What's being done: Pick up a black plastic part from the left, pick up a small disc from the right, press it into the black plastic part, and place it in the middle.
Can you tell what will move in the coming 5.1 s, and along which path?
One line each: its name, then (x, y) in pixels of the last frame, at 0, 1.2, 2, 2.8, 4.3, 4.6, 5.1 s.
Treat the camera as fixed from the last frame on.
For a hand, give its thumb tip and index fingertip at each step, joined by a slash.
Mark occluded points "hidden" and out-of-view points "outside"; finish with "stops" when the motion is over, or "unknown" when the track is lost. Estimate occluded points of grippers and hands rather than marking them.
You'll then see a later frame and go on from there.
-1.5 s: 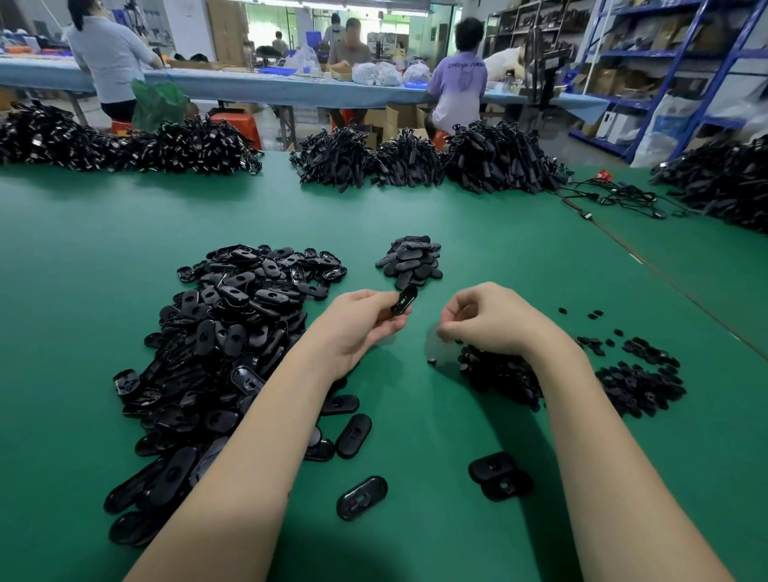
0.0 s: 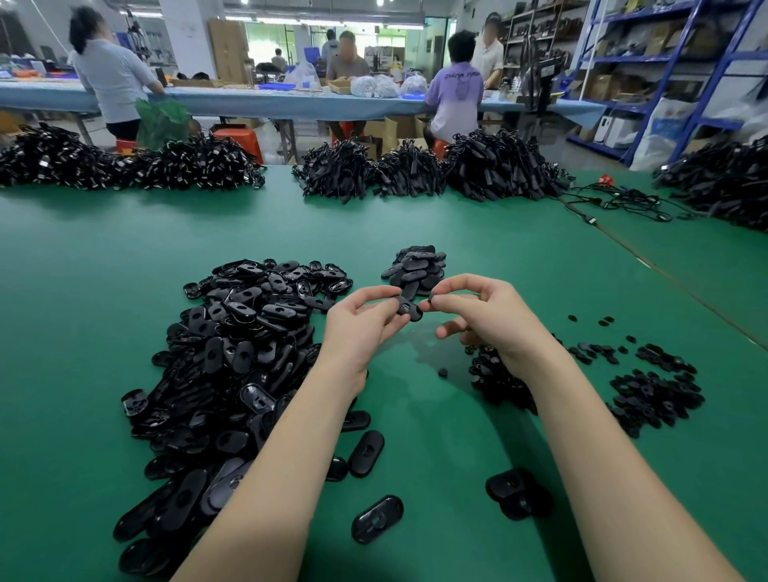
black oval plastic part: (408, 308) (418, 299) (415, 303) (413, 307) (415, 271) hidden hidden
left hand: (396, 304)/(400, 295) (419, 308)/(411, 294) (413, 316)/(416, 301) (412, 320)/(415, 306) (416, 272)/(403, 275) (415, 261)/(407, 262) (420, 284)/(416, 286)
right hand: (432, 298)/(436, 294) (424, 300)/(429, 299) (414, 311)/(427, 306) (420, 314)/(430, 313) (450, 362)/(438, 363) (453, 360)/(440, 361) (434, 352)/(437, 355)

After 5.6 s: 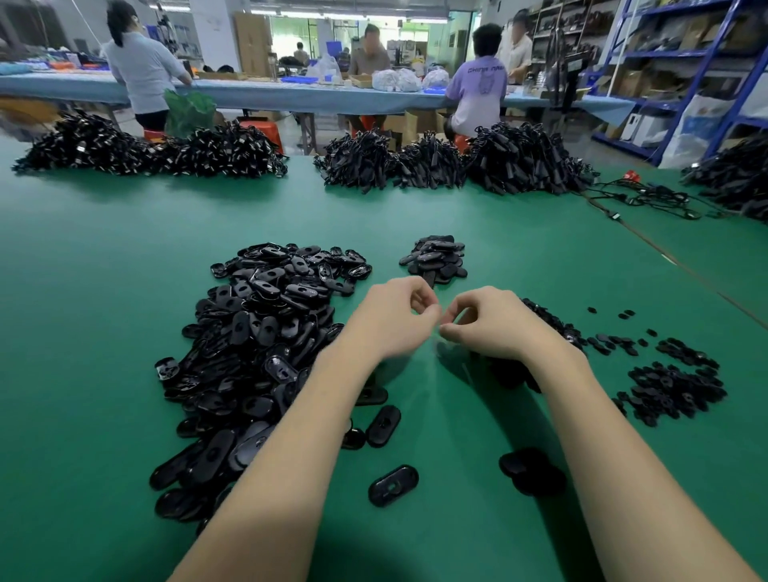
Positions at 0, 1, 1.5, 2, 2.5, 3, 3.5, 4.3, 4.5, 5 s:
black oval plastic part: hidden (400, 322) (427, 309) (417, 303) (417, 298) (420, 289) stops
left hand: (437, 308)/(437, 311) (391, 305)/(411, 314) (418, 310)/(427, 296) (411, 311)/(421, 293) (417, 303)/(415, 283) (415, 287)/(416, 275) (423, 295)/(427, 279) (422, 294)/(425, 279) (425, 299)/(418, 282) (424, 296)/(414, 282)
right hand: (443, 328)/(446, 331) (431, 325)/(433, 329) (464, 343)/(469, 339) (453, 319)/(449, 325) (438, 295)/(439, 292) (429, 293)/(431, 293) (428, 296)/(444, 296) (426, 287)/(440, 293) (427, 284)/(435, 291) (424, 286)/(427, 287)

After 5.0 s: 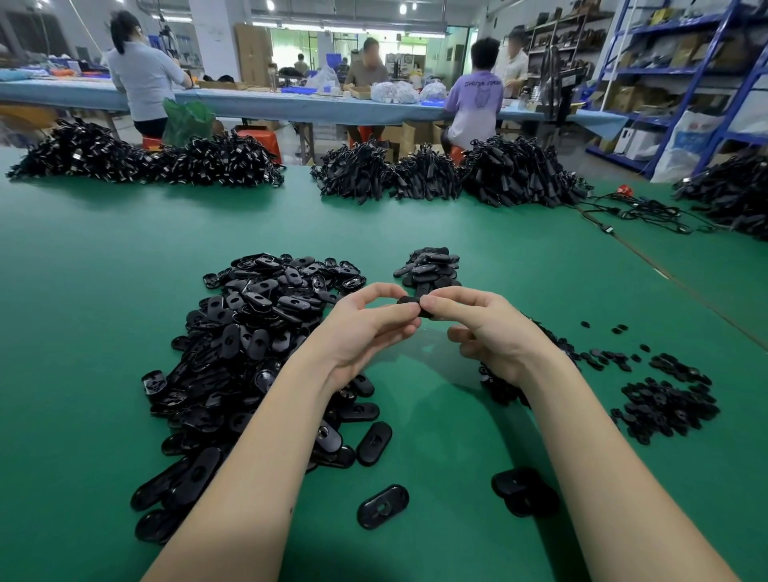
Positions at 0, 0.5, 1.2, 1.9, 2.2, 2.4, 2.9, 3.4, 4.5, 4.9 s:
black oval plastic part: (414, 306) (412, 309) (415, 309) (424, 304) (427, 306) (429, 280) (439, 265) hidden hidden hidden
left hand: (417, 310)/(407, 296) (418, 316)/(417, 303) (417, 320)/(419, 309) (417, 318)/(421, 301) (427, 314)/(421, 306) (432, 280)/(422, 273) (442, 264)/(432, 250) (435, 279)/(429, 276) (335, 320)/(347, 297) (352, 307)/(352, 295)
right hand: (418, 301)/(421, 302) (425, 314)/(427, 310) (422, 315)/(431, 311) (433, 309)/(438, 302) (437, 309)/(443, 304) (438, 315)/(441, 310) (444, 312)/(442, 311) (437, 317)/(436, 321) (417, 342)/(414, 343) (417, 342)/(415, 343)

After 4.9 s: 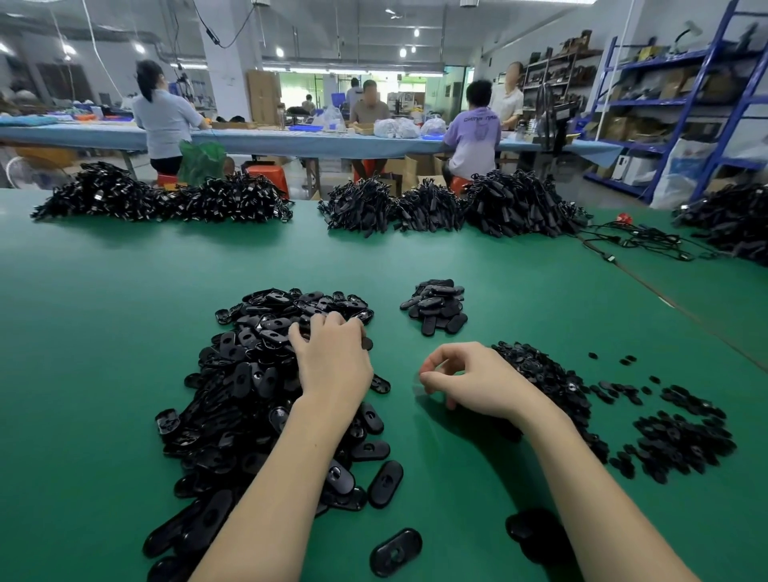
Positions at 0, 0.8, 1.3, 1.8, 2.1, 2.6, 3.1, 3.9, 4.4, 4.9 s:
black oval plastic part: (366, 342) (411, 355) (413, 355) (414, 349) (414, 345) (413, 336) (414, 343) (424, 335) stops
left hand: (360, 341)/(361, 329) (418, 353)/(419, 343) (417, 356)/(412, 350) (413, 342)/(411, 333) (401, 337)/(401, 334) (403, 343)/(404, 334) (416, 342)/(416, 323) (415, 329)/(419, 325) (420, 330)/(423, 327) (421, 332)/(422, 327)
right hand: (426, 377)/(423, 378) (501, 373)/(484, 365) (491, 366)/(481, 362) (483, 369)/(476, 366) (478, 363)/(477, 364) (433, 331)/(437, 330) (432, 339)/(431, 335) stops

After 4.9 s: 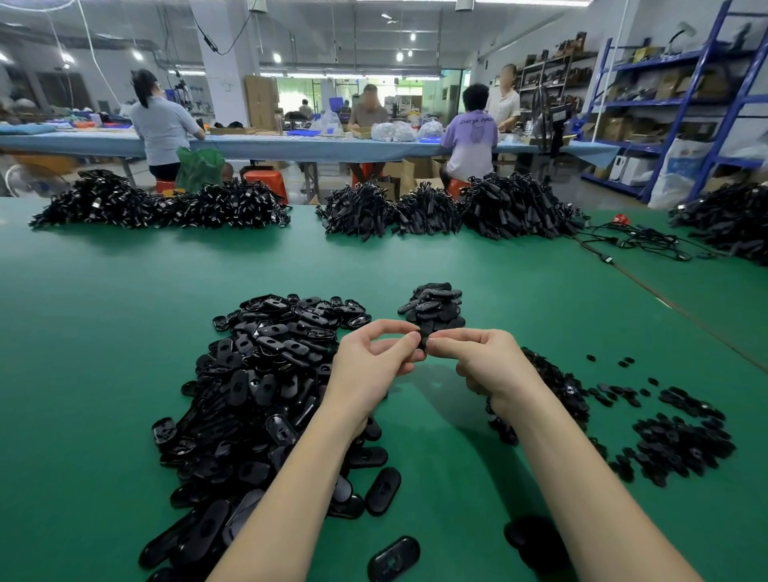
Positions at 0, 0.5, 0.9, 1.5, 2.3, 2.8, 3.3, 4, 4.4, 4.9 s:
black oval plastic part: (422, 341) (422, 340) (418, 341) (410, 354) (413, 352) (431, 302) (426, 300) hidden hidden hidden
left hand: (417, 337)/(419, 332) (421, 337)/(421, 333) (415, 344)/(416, 334) (414, 363)/(411, 354) (415, 363)/(417, 346) (431, 308)/(434, 296) (435, 300)/(421, 288) (384, 336)/(368, 325) (409, 327)/(391, 317) (343, 340)/(354, 324)
right hand: (428, 343)/(429, 342) (425, 341)/(431, 337) (421, 341)/(426, 340) (419, 360)/(424, 355) (425, 353)/(429, 347) (441, 349)/(441, 353) (439, 355)/(439, 361) (428, 361)/(428, 368) (443, 352)/(441, 358) (438, 360)/(436, 365)

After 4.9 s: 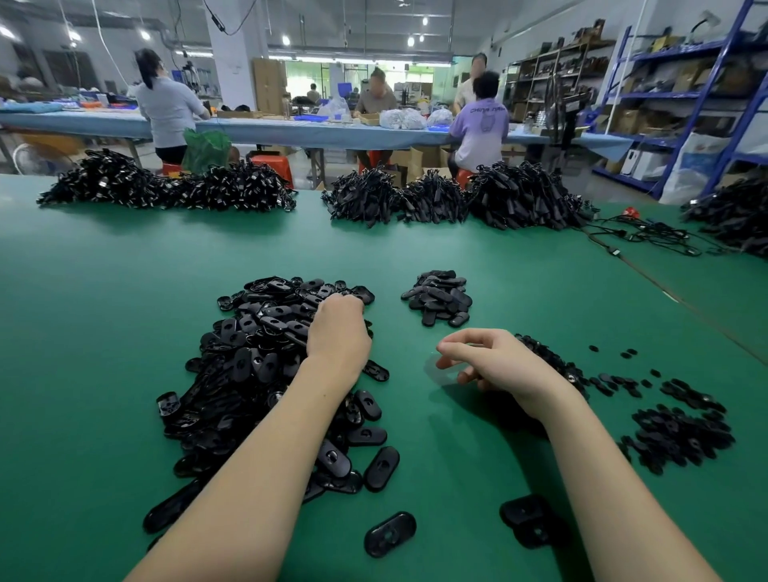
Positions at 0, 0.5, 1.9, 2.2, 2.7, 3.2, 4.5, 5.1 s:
black oval plastic part: hidden (410, 325) (426, 334) (428, 333) (430, 336) (427, 335) (417, 349) (416, 346)
left hand: (346, 323)/(357, 308) (413, 324)/(411, 319) (423, 353)/(421, 335) (426, 347)/(424, 333) (428, 347)/(431, 336) (426, 347)/(427, 337) (420, 360)/(424, 351) (415, 357)/(417, 342)
right hand: (440, 344)/(438, 349) (454, 331)/(451, 338) (439, 338)/(441, 330) (440, 335)/(440, 331) (436, 338)/(440, 334) (430, 338)/(438, 331) (426, 356)/(436, 354) (428, 345)/(427, 336)

